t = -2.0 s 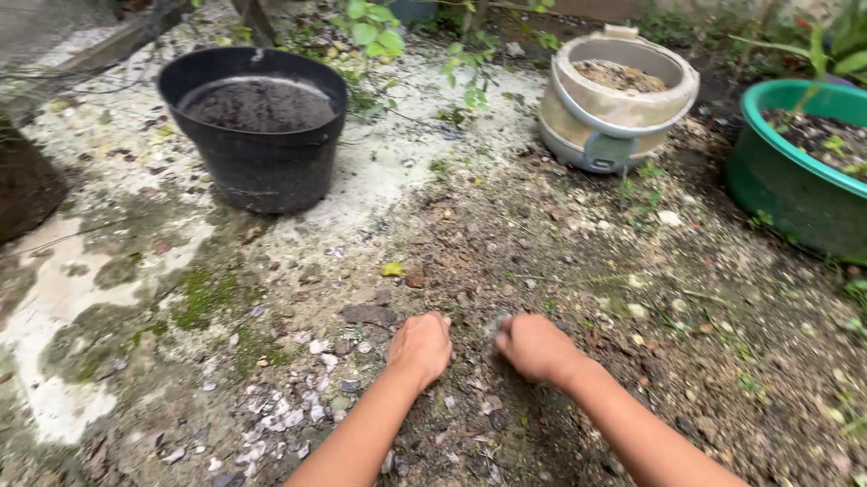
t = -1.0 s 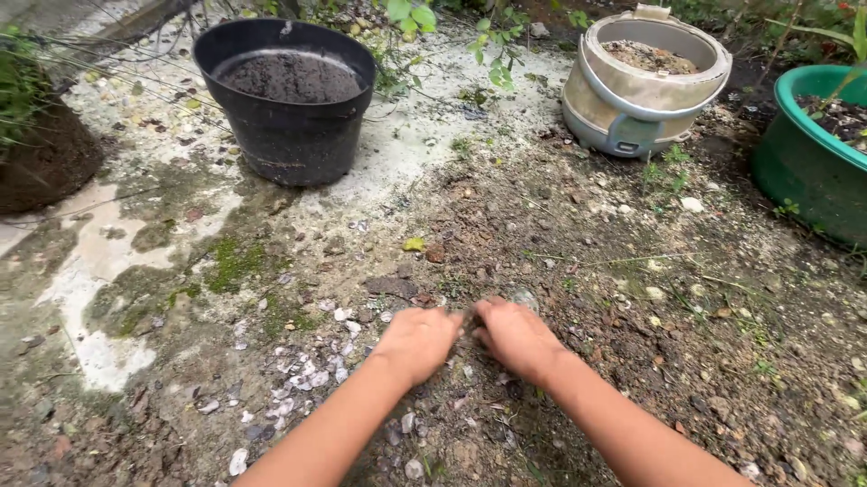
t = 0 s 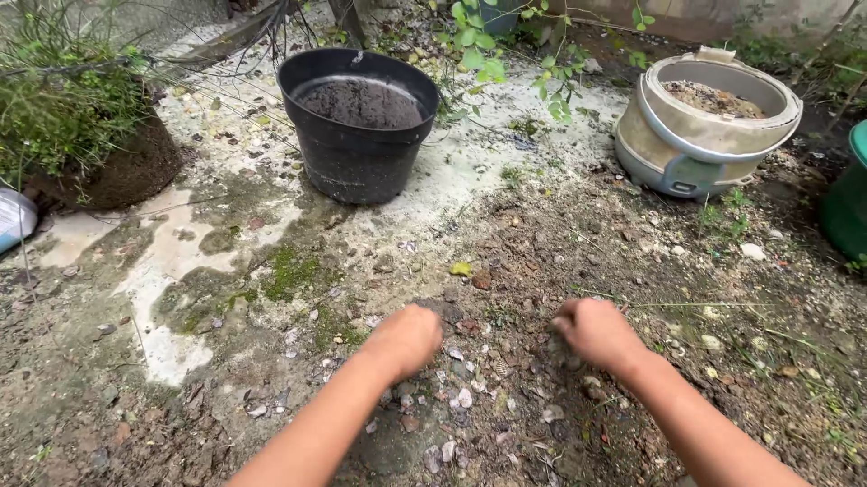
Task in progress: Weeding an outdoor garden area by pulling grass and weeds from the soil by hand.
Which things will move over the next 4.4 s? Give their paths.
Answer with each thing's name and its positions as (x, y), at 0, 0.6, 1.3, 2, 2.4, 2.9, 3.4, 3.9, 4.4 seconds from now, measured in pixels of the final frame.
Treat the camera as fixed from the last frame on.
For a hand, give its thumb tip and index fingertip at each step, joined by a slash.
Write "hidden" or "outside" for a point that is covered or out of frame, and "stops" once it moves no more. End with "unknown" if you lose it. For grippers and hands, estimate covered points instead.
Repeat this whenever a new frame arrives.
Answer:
small handful of grass and weeds: hidden hidden hidden (569, 314) (569, 399) (564, 372) (495, 430) (501, 448) (507, 468)
left hand: (429, 334)/(423, 341) (463, 386)/(421, 383) (431, 324)/(419, 338) (504, 399)/(481, 404) (547, 436)/(528, 440) (448, 431)/(434, 424) (428, 461)/(412, 442) (433, 475)/outside outside/(423, 481)
right hand: (551, 320)/(562, 323) (514, 334)/(540, 349) (498, 318)/(525, 323) (572, 324)/(587, 333) (571, 426)/(588, 437) (559, 385)/(568, 406) (502, 449)/(506, 449) outside outside

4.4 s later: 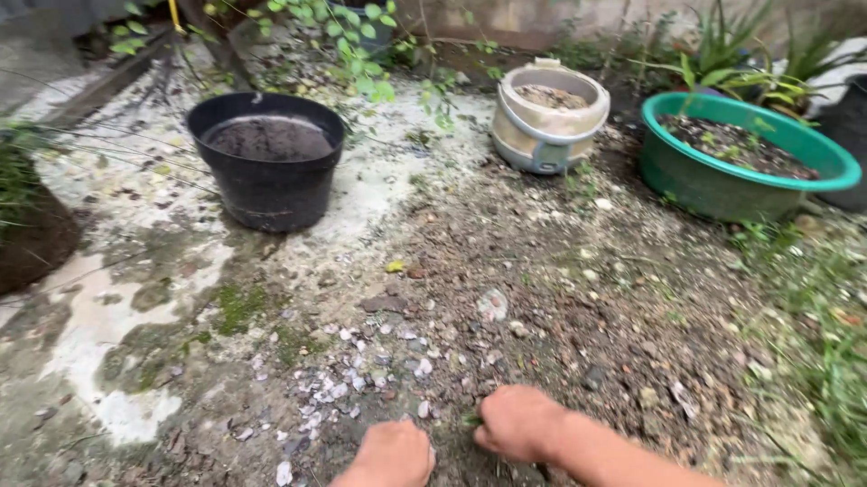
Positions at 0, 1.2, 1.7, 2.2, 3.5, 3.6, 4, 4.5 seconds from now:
small handful of grass and weeds: (473, 421) (637, 377) hidden hidden hidden hidden hidden hidden
left hand: (418, 466)/(406, 464) (627, 354)/(605, 421) unknown
right hand: (482, 436)/(506, 431) (622, 394)/(637, 415) unknown

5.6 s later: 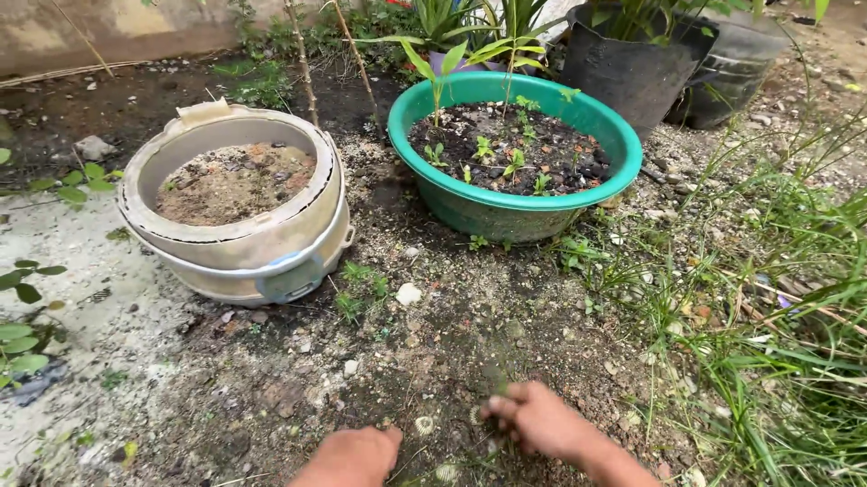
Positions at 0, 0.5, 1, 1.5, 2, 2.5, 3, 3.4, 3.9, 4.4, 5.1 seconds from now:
bunch of leafy weeds and grass blades: (497, 387) (453, 444) (450, 411) (366, 486) outside (398, 445) (475, 344) (518, 392) (495, 436) (579, 392) (536, 428)
left hand: (374, 479)/(384, 452) outside/(366, 482) (364, 470)/(354, 482) (367, 451)/(350, 483) outside (366, 482)/outside (460, 363)/(456, 368) (473, 433)/(450, 399) (477, 417)/(471, 424) outside/(523, 475) (533, 394)/(518, 412)
right hand: (492, 401)/(486, 411) (441, 460)/(479, 456) (441, 426)/(447, 431) outside outside (413, 454)/(417, 457) (470, 329)/(468, 357) (521, 397)/(515, 401) (508, 443)/(514, 441) (590, 396)/(602, 400) (547, 452)/(560, 453)

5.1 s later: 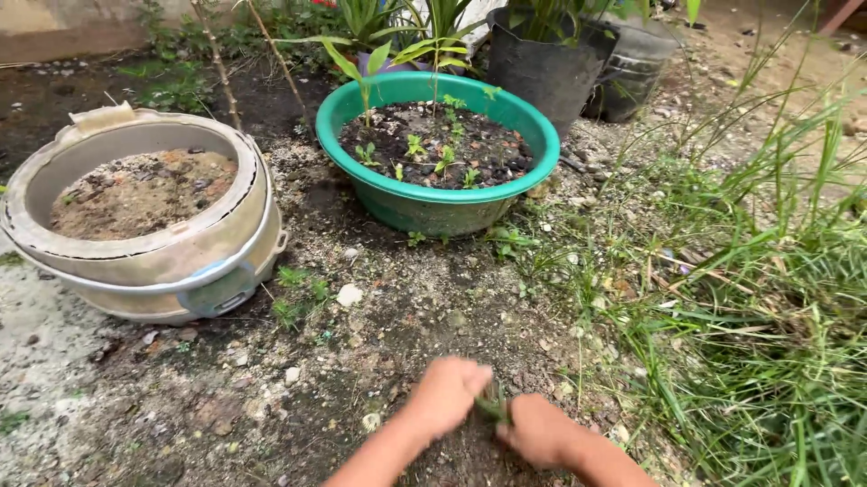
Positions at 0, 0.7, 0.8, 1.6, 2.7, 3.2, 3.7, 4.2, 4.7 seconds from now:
bunch of leafy weeds and grass blades: (494, 409) (506, 346) (506, 304) (469, 199) hidden (348, 273) (320, 286) (334, 321) (355, 290)
left hand: (489, 376)/(476, 396) (484, 338)/(477, 365) (494, 313)/(488, 337) (422, 237)/(402, 237) (315, 343)/(294, 314) (307, 325)/(311, 322) (288, 291)/(292, 289) (290, 374)/(261, 369) (289, 358)/(279, 371)
right hand: (506, 430)/(518, 430) (506, 354)/(518, 366) (509, 318)/(518, 322) (454, 215)/(466, 222) (337, 318)/(345, 296) (343, 283)/(351, 289) (331, 305)/(309, 294) (340, 321)/(355, 321) (357, 289)/(362, 296)

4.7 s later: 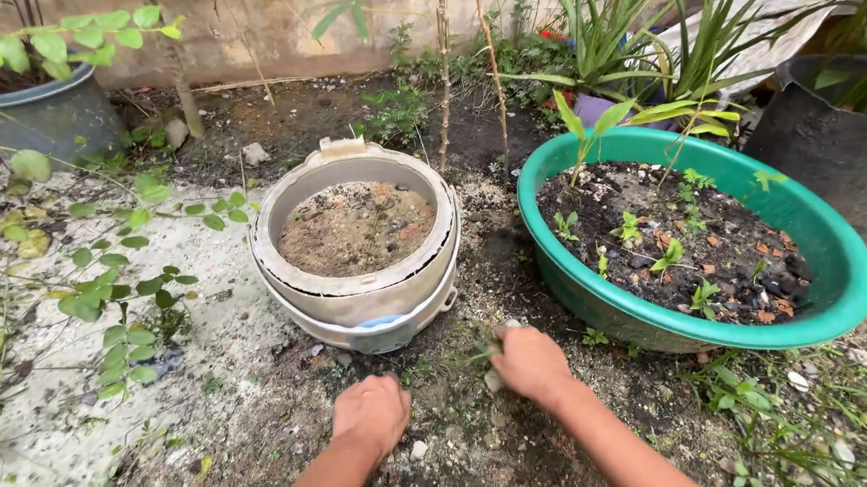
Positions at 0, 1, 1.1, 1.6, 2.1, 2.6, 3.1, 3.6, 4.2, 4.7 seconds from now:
bunch of leafy weeds and grass blades: (486, 353) (560, 353) (566, 355) (541, 383) (610, 353) (628, 374) (634, 404) (682, 394) (671, 385) (753, 365)
left hand: (403, 398)/(391, 405) (493, 379)/(477, 396) (504, 378)/(486, 393) (530, 346)/(508, 333) (514, 337)/(512, 340) (583, 384)/(575, 391) (621, 382)/(606, 387) (649, 440)/(609, 431) (607, 433)/(602, 432) (621, 427)/(614, 443)
right hand: (489, 355)/(492, 361) (587, 350)/(588, 336) (594, 351)/(596, 339) (578, 386)/(565, 374) (610, 347)/(640, 366) (661, 380)/(660, 370) (660, 408)/(651, 396) (725, 402)/(708, 394) (690, 384)/(702, 395) (747, 373)/(744, 388)

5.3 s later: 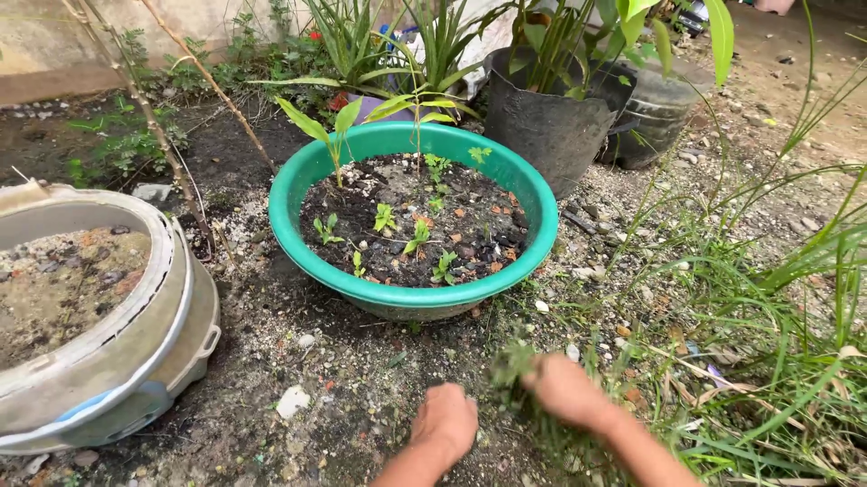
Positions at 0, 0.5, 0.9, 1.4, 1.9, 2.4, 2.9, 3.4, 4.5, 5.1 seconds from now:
bunch of leafy weeds and grass blades: (515, 368) (511, 418) (510, 382) (503, 369) (488, 376) (487, 343) (472, 360) (460, 359) (399, 347) (332, 365)
left hand: (472, 401)/(461, 411) (495, 438)/(483, 441) (477, 422)/(470, 429) (450, 403)/(424, 389) (453, 406)/(446, 413) (471, 424)/(463, 429) (391, 397)/(374, 409) (380, 401)/(379, 393) (311, 380)/(306, 386) (287, 392)/(287, 387)
right hand: (528, 377)/(528, 372) (524, 448)/(541, 443) (514, 394)/(520, 412) (513, 379)/(523, 390) (495, 380)/(516, 388) (486, 350)/(510, 349) (467, 361)/(491, 384) (467, 369)/(483, 379) (407, 353)/(427, 357) (339, 376)/(349, 366)

